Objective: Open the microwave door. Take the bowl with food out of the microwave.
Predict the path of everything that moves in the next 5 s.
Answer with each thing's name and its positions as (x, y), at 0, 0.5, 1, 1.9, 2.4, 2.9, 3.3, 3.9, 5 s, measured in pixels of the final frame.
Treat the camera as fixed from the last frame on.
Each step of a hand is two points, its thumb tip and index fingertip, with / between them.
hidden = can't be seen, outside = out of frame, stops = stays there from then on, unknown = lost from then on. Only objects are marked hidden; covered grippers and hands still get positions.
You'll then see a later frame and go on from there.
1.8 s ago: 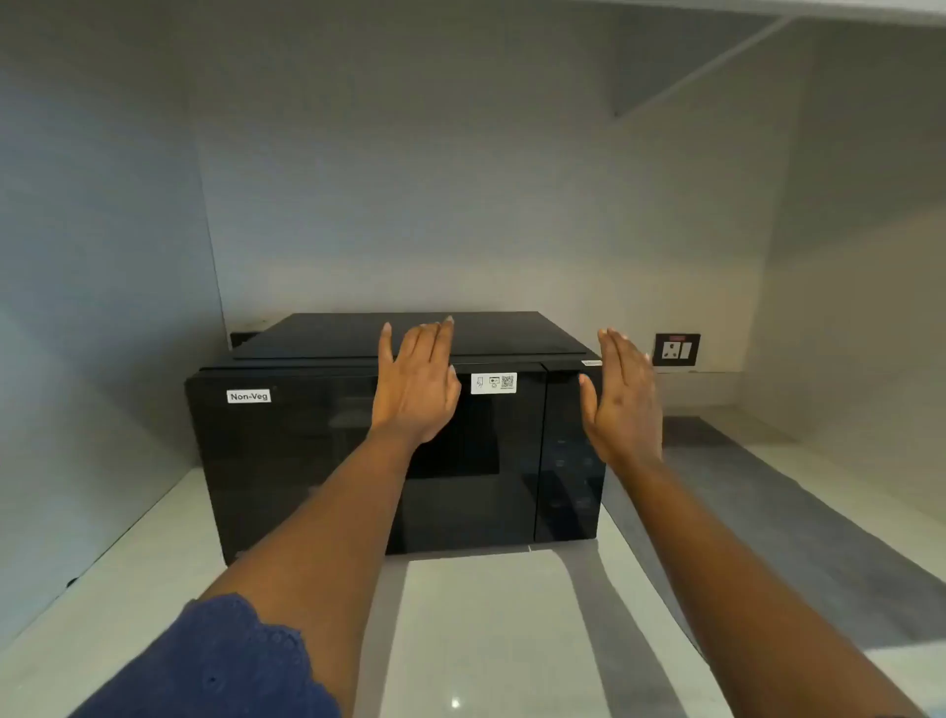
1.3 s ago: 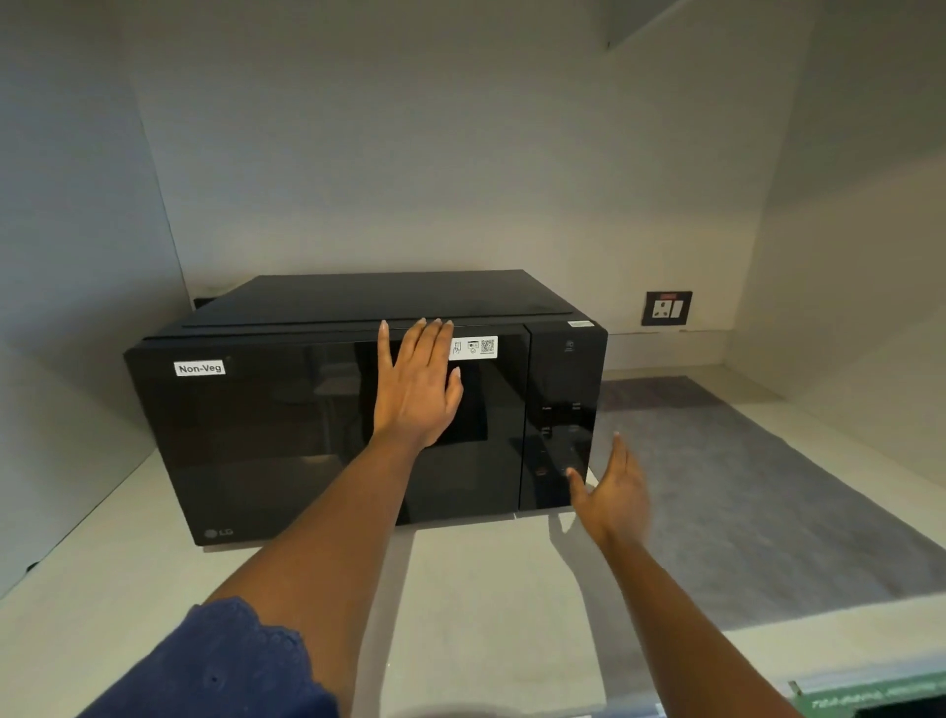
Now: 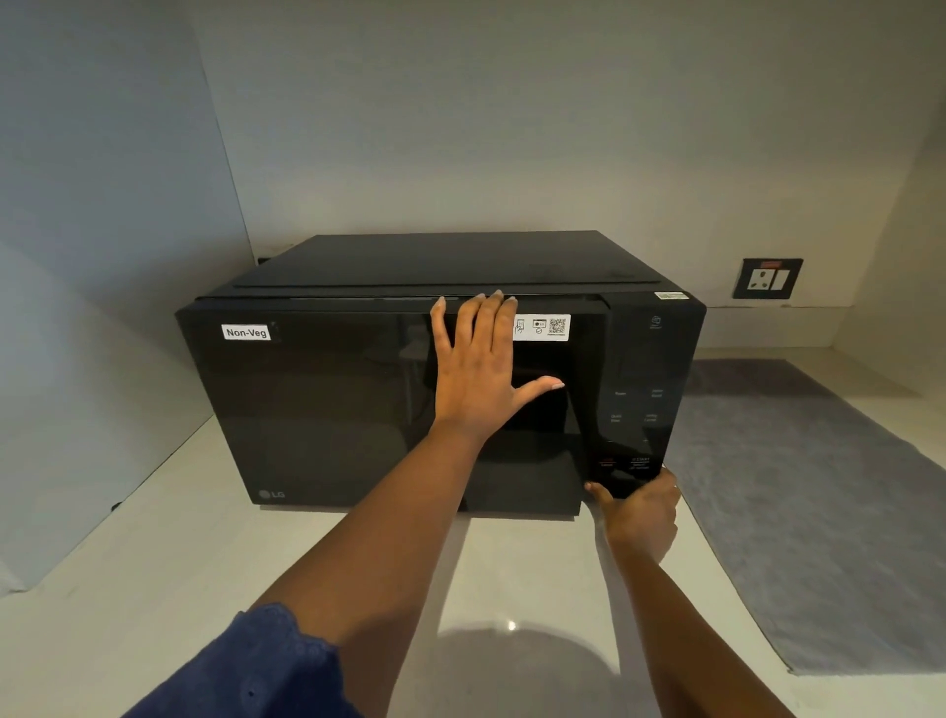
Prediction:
black microwave door: (396, 412) (395, 411) (397, 428) (341, 542) (234, 615) (180, 625) (102, 558) stops
left hand: (560, 374)/(498, 303) (555, 374)/(503, 295) (552, 400)/(503, 311) (275, 460)/(324, 422) (10, 514)/(69, 521) outside/(2, 528) (268, 414)/(281, 446) (332, 416)/(350, 401) (392, 386)/(398, 387)
right hand: (586, 480)/(649, 473) (633, 453)/(690, 425) (564, 320)/(552, 312) (404, 498)/(349, 511) outside outside (319, 508)/(251, 505) (463, 424)/(448, 412) (445, 379)/(445, 380)

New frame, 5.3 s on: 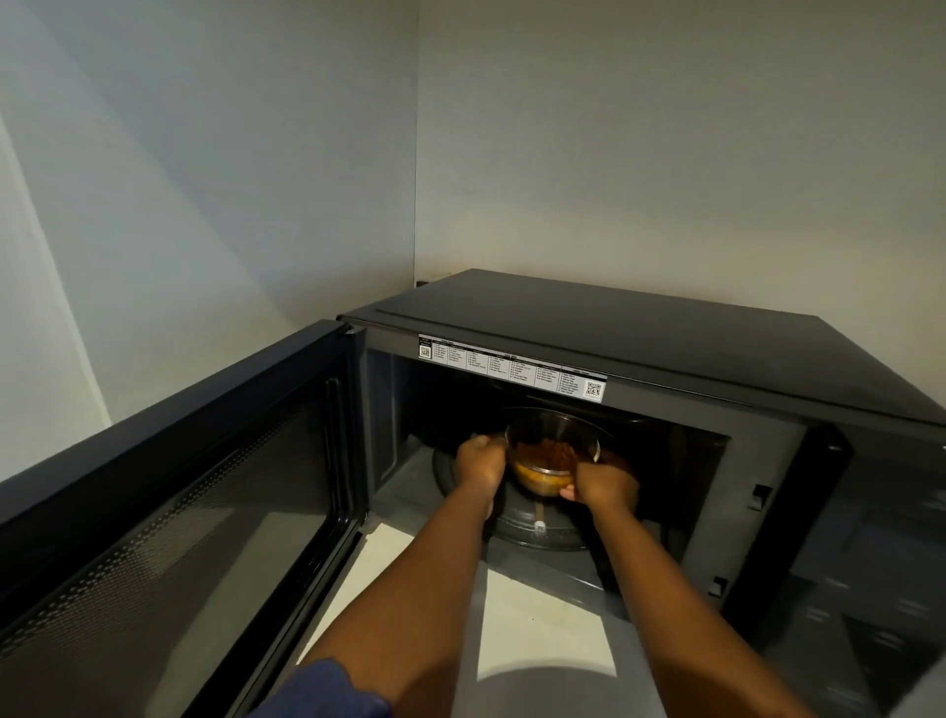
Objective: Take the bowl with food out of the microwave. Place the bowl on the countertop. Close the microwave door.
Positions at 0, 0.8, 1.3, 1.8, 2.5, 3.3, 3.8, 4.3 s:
black microwave door: (185, 540) (185, 540) (185, 540) (185, 540) (185, 540) (185, 540) (185, 540) (273, 528)
glass bowl of orange food: (548, 459) (621, 589) outside outside outside outside stops
left hand: (508, 444)/(517, 447) (564, 543)/(571, 513) outside/(788, 658) outside outside outside (580, 477)/(581, 474) (242, 352)/(263, 349)
right hand: (579, 474)/(572, 461) (696, 577)/(696, 569) outside outside outside outside (756, 543)/(720, 522) (150, 549)/(94, 477)

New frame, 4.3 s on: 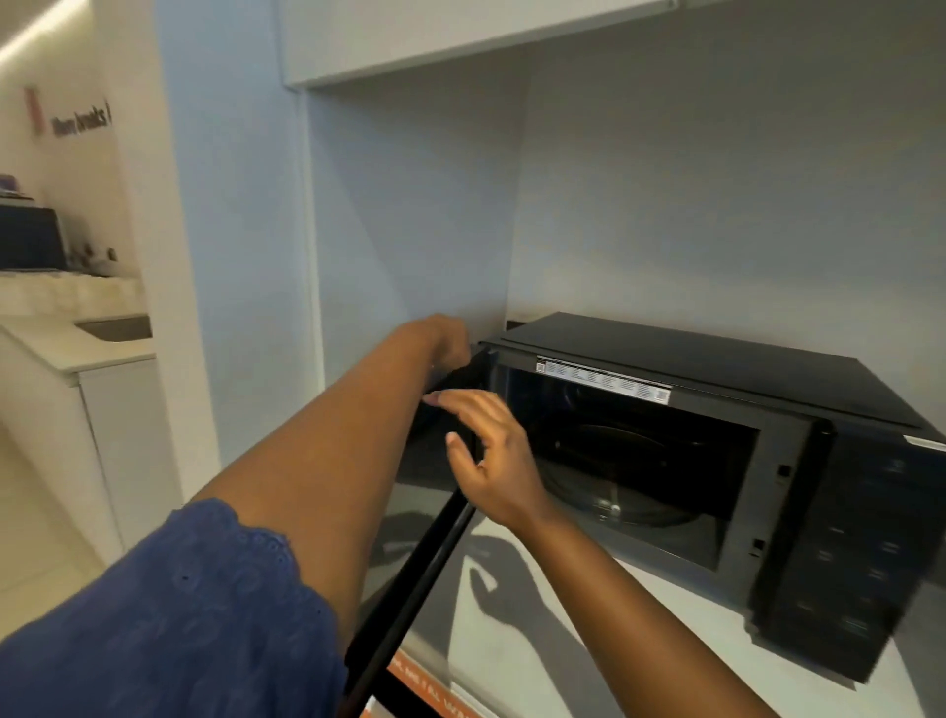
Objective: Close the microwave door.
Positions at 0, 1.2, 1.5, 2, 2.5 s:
black microwave door: (429, 481) (590, 526) (611, 501) (623, 467) (627, 466)
left hand: (453, 355)/(453, 355) (526, 363)/(523, 355) (659, 375)/(650, 355) (701, 449)/(685, 360) (707, 438)/(677, 376)
right hand: (452, 432)/(429, 398) (584, 476)/(578, 416) (652, 453)/(644, 403) (709, 464)/(745, 381) (716, 449)/(747, 388)

